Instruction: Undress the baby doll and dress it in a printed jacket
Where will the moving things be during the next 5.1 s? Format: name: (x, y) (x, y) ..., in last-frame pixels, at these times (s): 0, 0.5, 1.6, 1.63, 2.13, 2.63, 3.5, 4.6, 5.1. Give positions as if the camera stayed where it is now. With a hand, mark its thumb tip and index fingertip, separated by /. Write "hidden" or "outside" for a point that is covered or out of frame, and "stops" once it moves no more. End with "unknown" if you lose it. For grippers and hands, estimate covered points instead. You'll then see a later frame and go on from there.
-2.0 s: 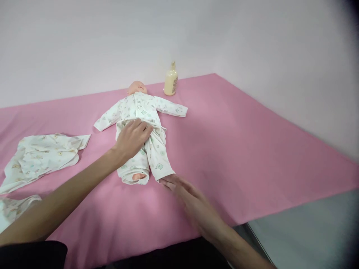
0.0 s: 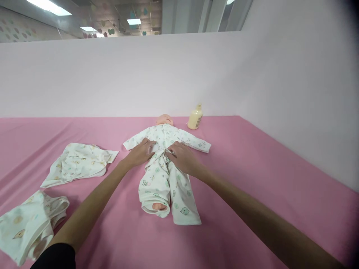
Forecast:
left hand: (154, 152)/(157, 144) (152, 149)/(155, 147) (150, 142)/(151, 147) (150, 143)/(151, 147) (151, 142)/(150, 148) (152, 141)/(151, 147) (156, 147)/(154, 152) (140, 141)/(141, 148) (144, 142)/(143, 149)
right hand: (167, 151)/(170, 157) (169, 154)/(169, 157) (185, 158)/(179, 151) (186, 159)/(179, 151) (194, 138)/(194, 141) (164, 151)/(162, 143) unknown

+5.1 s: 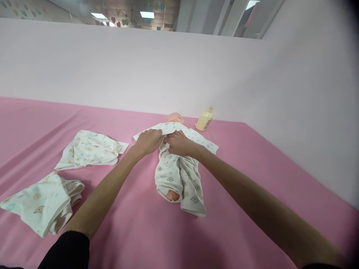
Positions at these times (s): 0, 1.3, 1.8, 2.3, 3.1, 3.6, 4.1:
baby doll in printed jacket: (173, 139) (171, 140) (175, 139) (176, 141) (181, 142) (187, 142) (184, 142)
left hand: (160, 135)/(158, 143) (159, 140)/(158, 145) (169, 148)/(168, 155) (164, 148)/(160, 154) (201, 147)/(199, 149) (211, 146)/(207, 149) (208, 140)/(205, 143)

